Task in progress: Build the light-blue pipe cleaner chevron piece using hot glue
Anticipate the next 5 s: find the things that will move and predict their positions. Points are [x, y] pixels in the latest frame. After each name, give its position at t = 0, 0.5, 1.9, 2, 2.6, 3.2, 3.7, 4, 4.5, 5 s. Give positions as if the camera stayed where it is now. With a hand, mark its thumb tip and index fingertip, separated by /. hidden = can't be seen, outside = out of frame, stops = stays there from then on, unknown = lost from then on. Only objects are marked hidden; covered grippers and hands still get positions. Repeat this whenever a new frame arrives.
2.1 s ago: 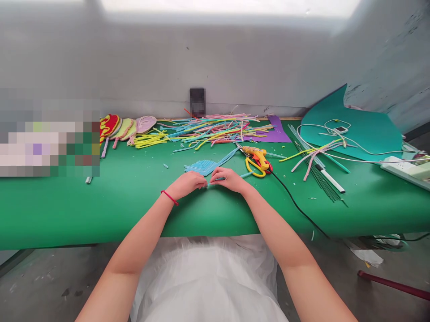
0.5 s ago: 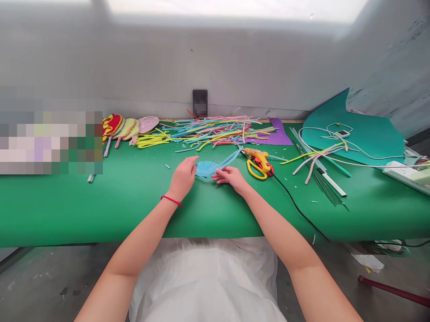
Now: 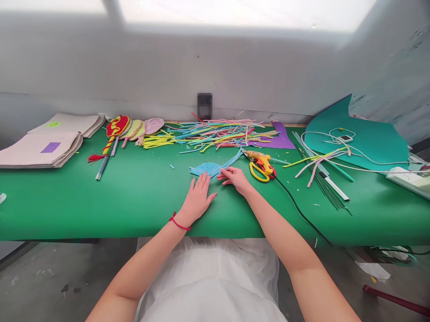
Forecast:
single light-blue pipe cleaner: [214, 177] [211, 180] [211, 180] [211, 180] [216, 184] [214, 186] [215, 186] [212, 182] stops
left hand: [215, 193]/[212, 176] [212, 191]/[206, 176] [204, 182]/[209, 183] [203, 181]/[208, 183] [208, 187]/[214, 190] [209, 187]/[212, 192] [211, 189]/[214, 187] [213, 190]/[212, 177] stops
right hand: [219, 169]/[222, 175] [217, 170]/[220, 175] [216, 172]/[218, 176] [216, 173]/[216, 176] [215, 174]/[217, 179] [218, 184]/[218, 182] [217, 185]/[217, 185] [215, 180]/[215, 181] [215, 176]/[216, 178] [214, 176]/[216, 177]

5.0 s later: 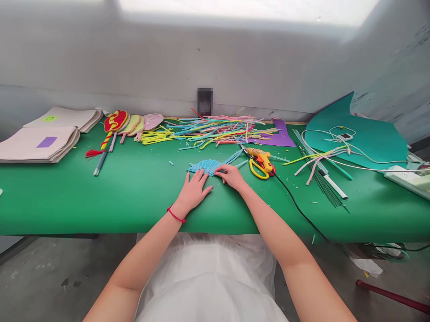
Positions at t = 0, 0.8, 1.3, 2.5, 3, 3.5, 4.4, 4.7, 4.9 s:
left hand: [212, 187]/[210, 174] [207, 182]/[207, 187] [206, 181]/[205, 186] [213, 187]/[208, 171] [213, 186]/[206, 171] [214, 187]/[208, 173] stops
right hand: [213, 172]/[215, 174] [212, 178]/[213, 179] [214, 178]/[213, 181] [221, 179]/[221, 181] [220, 182]/[221, 184] [220, 181]/[219, 180] [214, 176]/[212, 179] stops

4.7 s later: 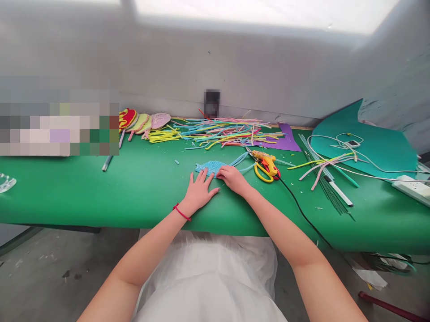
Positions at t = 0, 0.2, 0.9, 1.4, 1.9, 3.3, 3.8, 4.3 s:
light-blue pipe cleaner chevron piece: [214, 166] [214, 166] [214, 166] [214, 166] [214, 166] [212, 166] [213, 149] [203, 152]
orange hot glue gun: [265, 160] [265, 160] [265, 160] [265, 160] [267, 159] [249, 149] [251, 146] [237, 149]
right hand: [218, 176]/[216, 178] [217, 175]/[216, 178] [230, 169]/[227, 170] [231, 165]/[229, 166] [267, 159]/[275, 158] [252, 151]/[248, 155] [246, 152]/[248, 153] [231, 162]/[241, 154]

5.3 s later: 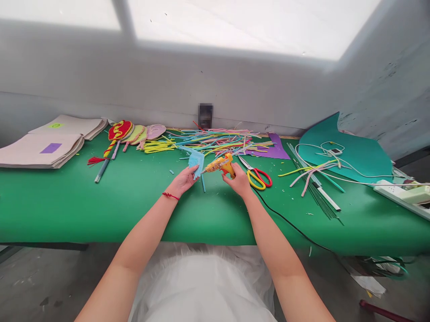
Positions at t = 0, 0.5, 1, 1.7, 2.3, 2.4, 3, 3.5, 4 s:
light-blue pipe cleaner chevron piece: [197, 162] [198, 162] [199, 163] [201, 165] [202, 165] [203, 165] [204, 166] stops
orange hot glue gun: [222, 164] [223, 162] [225, 162] [229, 159] [232, 157] stops
left hand: [200, 167]/[199, 163] [199, 167]/[199, 164] [201, 169]/[200, 165] [204, 171]/[203, 168] [204, 172]/[205, 168] [204, 172]/[205, 168] [205, 173]/[205, 171] [206, 175]/[207, 172] [206, 175]/[208, 174]
right hand: [223, 174]/[226, 168] [225, 173]/[226, 167] [226, 171]/[228, 166] [229, 169]/[232, 162] [231, 168]/[234, 162] stops

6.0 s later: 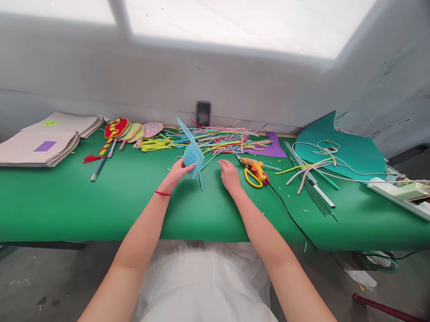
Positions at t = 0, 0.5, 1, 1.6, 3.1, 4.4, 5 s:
light-blue pipe cleaner chevron piece: [194, 157] [190, 156] [192, 158] [185, 158] [208, 179] [213, 183] [213, 182]
single light-blue pipe cleaner: [200, 171] [201, 174] [207, 178] [207, 183] [220, 179] [218, 183] [219, 183]
left hand: [198, 166]/[196, 160] [192, 161]/[191, 160] [193, 163]/[191, 163] [187, 161]/[186, 162] [205, 182]/[199, 184] [215, 191]/[217, 177] [215, 194]/[218, 178]
right hand: [225, 169]/[218, 164] [214, 176]/[209, 176] [220, 188]/[219, 186] [225, 182]/[223, 181] [219, 170]/[221, 175] stops

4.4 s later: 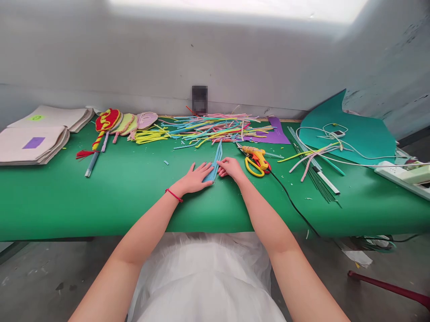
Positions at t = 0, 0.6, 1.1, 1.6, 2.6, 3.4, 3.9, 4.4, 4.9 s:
light-blue pipe cleaner chevron piece: [211, 174] [211, 173] [212, 173] [212, 174] [204, 174] [200, 174] [200, 174] [200, 174] [206, 173]
single light-blue pipe cleaner: [216, 174] [217, 174] [216, 174] [216, 175] [205, 184] [199, 182] [200, 182] [200, 182] [214, 180]
left hand: [214, 183]/[216, 168] [214, 185]/[217, 168] [212, 175]/[216, 166] [206, 174]/[214, 168] [200, 187]/[200, 184] [189, 181]/[189, 181] [188, 180]/[189, 181] stops
right hand: [215, 162]/[220, 164] [218, 162]/[219, 165] [220, 159]/[222, 163] [218, 164]/[221, 166] [204, 183]/[204, 178] [202, 182]/[202, 179] [202, 182]/[202, 178] [201, 181]/[202, 178] [217, 166]/[217, 165]

